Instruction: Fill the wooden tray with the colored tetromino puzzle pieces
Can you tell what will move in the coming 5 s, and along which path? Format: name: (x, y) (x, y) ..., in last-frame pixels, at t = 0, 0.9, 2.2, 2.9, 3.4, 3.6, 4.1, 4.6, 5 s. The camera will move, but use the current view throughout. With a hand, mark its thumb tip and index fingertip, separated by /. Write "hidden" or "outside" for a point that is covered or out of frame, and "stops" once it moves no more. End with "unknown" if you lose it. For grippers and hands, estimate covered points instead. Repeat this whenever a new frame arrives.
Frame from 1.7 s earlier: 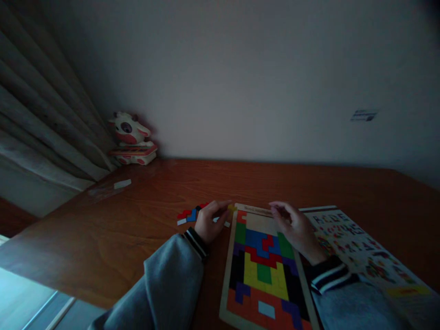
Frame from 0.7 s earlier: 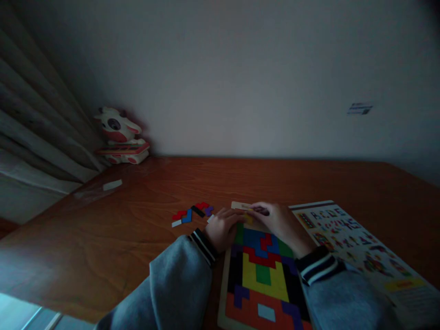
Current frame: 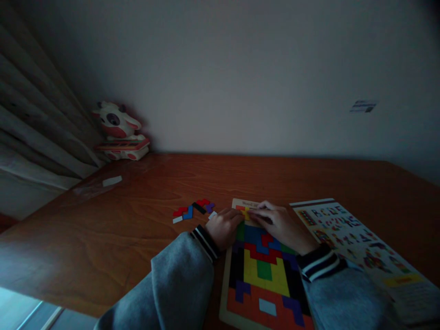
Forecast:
blue puzzle piece: (188, 213) hidden hidden (248, 210) (268, 198) (266, 200) (254, 218) (255, 221) (254, 223)
left hand: (237, 225)/(247, 221) (213, 213)/(216, 204) (198, 202)/(199, 201) (230, 212)/(230, 208) (213, 212)/(218, 208) stops
right hand: (253, 217)/(246, 214) (258, 213)/(250, 205) (270, 201)/(266, 194) (253, 214)/(251, 214) (268, 200)/(266, 190) (266, 202)/(265, 191) (258, 215)/(257, 212) (254, 220)/(255, 220) (255, 220)/(257, 222)

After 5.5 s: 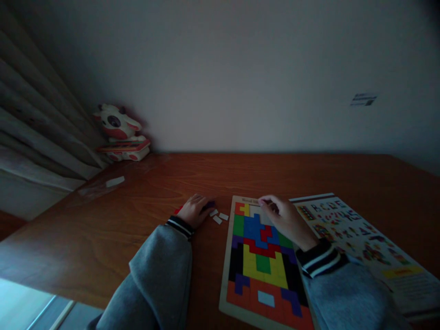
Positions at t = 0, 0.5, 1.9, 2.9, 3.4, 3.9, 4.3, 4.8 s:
red puzzle piece: hidden hidden (200, 201) (216, 197) (255, 205) (254, 198) (267, 200) (249, 209)
left hand: (213, 208)/(216, 199) (214, 207)/(216, 199) (205, 201)/(205, 196) (220, 203)/(218, 197) (253, 203)/(252, 200) (243, 202)/(243, 201) (246, 222)/(253, 218) (245, 214)/(246, 208)
right hand: (261, 202)/(259, 204) (264, 199)/(261, 199) (264, 200)/(261, 199) (261, 201)/(258, 200) (256, 206)/(250, 200) (263, 198)/(261, 199) (271, 196)/(266, 195) (256, 207)/(254, 203)

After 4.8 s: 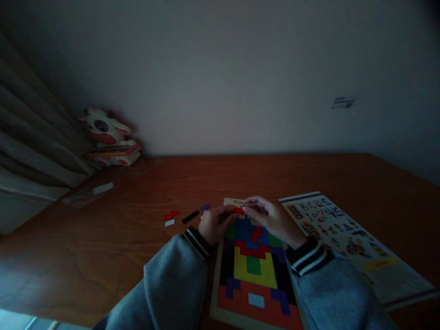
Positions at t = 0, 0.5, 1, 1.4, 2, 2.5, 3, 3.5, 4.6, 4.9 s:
blue puzzle piece: (245, 220) (245, 220) (249, 218) (250, 216) (250, 210) (244, 204) (236, 202) (235, 200) (237, 203) (238, 203)
red puzzle piece: (239, 211) (241, 213) (240, 211) (239, 209) (241, 212) (240, 210) (248, 205) (247, 203) (244, 220) (243, 221)
left hand: (236, 216)/(237, 210) (236, 216)/(236, 214) (236, 215)/(235, 213) (235, 213)/(235, 213) (237, 215)/(237, 214) (237, 213)/(236, 211) (230, 207)/(230, 206) (228, 206)/(229, 205) (232, 214)/(234, 208) (232, 215)/(235, 208)
right hand: (246, 209)/(244, 205) (247, 215)/(251, 212) (252, 215)/(256, 212) (252, 217)/(256, 212) (250, 212)/(251, 209) (249, 209)/(245, 208) (255, 201)/(252, 203) (254, 202)/(251, 202) (247, 216)/(244, 216) (245, 218)/(244, 215)

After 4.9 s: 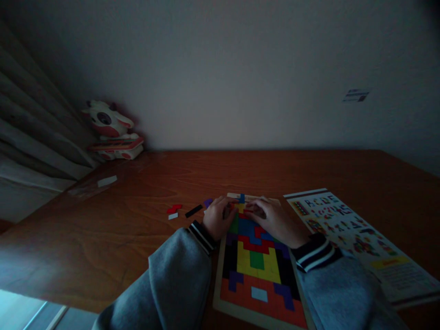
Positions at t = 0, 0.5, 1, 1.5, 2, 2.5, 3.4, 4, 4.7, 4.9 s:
blue puzzle piece: (241, 198) (248, 203) (257, 202) (258, 206) (263, 199) (263, 197) (251, 195) (243, 194) (243, 197) (243, 198)
red puzzle piece: (174, 209) (174, 209) (174, 209) (174, 209) (178, 207) (179, 206) (220, 199) (253, 193) (263, 198) (263, 204)
left hand: (236, 210)/(238, 203) (239, 211)/(243, 207) (242, 220)/(245, 213) (241, 220)/(245, 214) (187, 202)/(182, 200) (185, 203)/(185, 198) (251, 215)/(256, 203) (237, 199)/(235, 197) (238, 200)/(237, 201) (239, 201)/(237, 202)
right hand: (248, 213)/(247, 210) (254, 201)/(250, 199) (262, 199)/(260, 197) (262, 201)/(260, 202) (268, 193)/(267, 193) (269, 192)/(267, 191) (249, 206)/(243, 207) (260, 198)/(256, 198) (262, 202)/(260, 197) (261, 205)/(261, 200)

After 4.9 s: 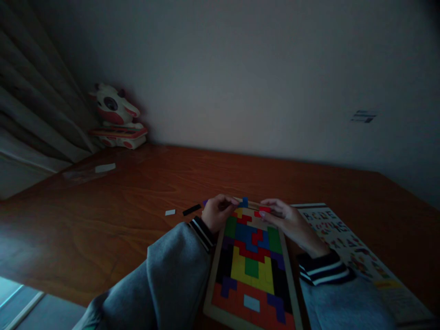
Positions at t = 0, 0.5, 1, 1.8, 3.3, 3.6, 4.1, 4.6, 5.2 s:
blue puzzle piece: (244, 203) (245, 204) (245, 204) (257, 204) (262, 201) stops
red puzzle piece: (264, 211) (256, 222) stops
black straight puzzle piece: (191, 210) (191, 210) (191, 210) (191, 210) (190, 209) (191, 205) (194, 206) (197, 203) (197, 195)
left hand: (239, 205)/(237, 205) (240, 206)/(238, 207) (240, 206)/(239, 208) (235, 206)/(234, 204) (192, 212)/(205, 200) (197, 202)/(203, 199) (198, 206)/(204, 203) (201, 200)/(204, 198) (201, 197)/(201, 192)
right hand: (261, 212)/(261, 206) (255, 219)/(255, 219) (249, 222)/(250, 216) (264, 202)/(261, 201) (269, 199)/(266, 198) (268, 199)/(266, 198) (269, 198)/(266, 198) (270, 197)/(267, 197) (266, 201)/(266, 198)

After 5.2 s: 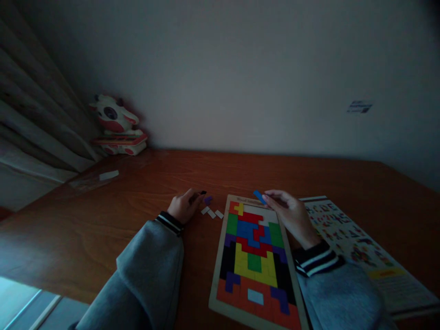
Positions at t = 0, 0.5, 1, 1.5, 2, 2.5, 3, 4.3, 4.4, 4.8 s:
blue puzzle piece: (260, 197) (261, 194) (260, 193) (263, 192) (263, 195) (262, 208) (265, 216) (265, 220) (265, 220) hidden
black straight puzzle piece: (198, 195) (205, 195) (206, 196) (206, 196) (207, 196) (206, 198) (207, 197) (217, 200) (223, 210) (241, 230)
left hand: (202, 197)/(202, 193) (205, 200)/(207, 196) (208, 206)/(210, 195) (208, 206)/(210, 195) (208, 207)/(210, 196) (208, 207)/(211, 196) (208, 206)/(211, 197) (218, 210)/(217, 203) (224, 214)/(220, 211) (237, 233)/(239, 227)
right hand: (265, 197)/(266, 194) (266, 197)/(269, 195) (265, 199)/(265, 195) (267, 196)/(269, 191) (271, 200)/(266, 196) (273, 216)/(263, 213) (268, 225)/(261, 223) (271, 208)/(267, 207) (265, 212)/(261, 209) (252, 236)/(245, 232)

